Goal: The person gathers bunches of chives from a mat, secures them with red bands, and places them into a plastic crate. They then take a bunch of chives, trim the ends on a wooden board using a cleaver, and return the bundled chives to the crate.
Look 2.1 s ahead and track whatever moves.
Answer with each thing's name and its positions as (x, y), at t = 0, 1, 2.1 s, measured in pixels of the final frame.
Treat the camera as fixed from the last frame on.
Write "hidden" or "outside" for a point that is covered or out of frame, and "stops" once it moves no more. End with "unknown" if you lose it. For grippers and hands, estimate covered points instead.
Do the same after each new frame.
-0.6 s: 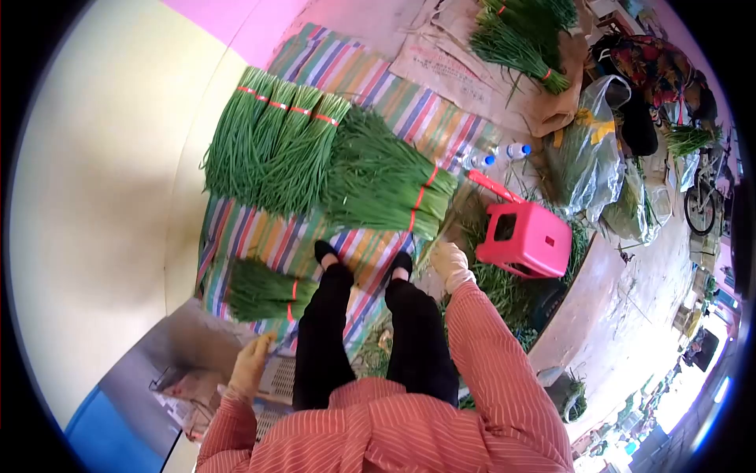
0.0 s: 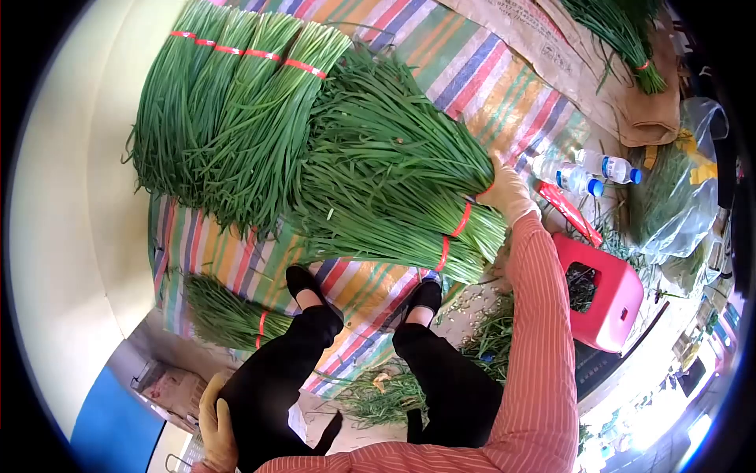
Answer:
bunch of chives with red band: (408, 132) hidden outside

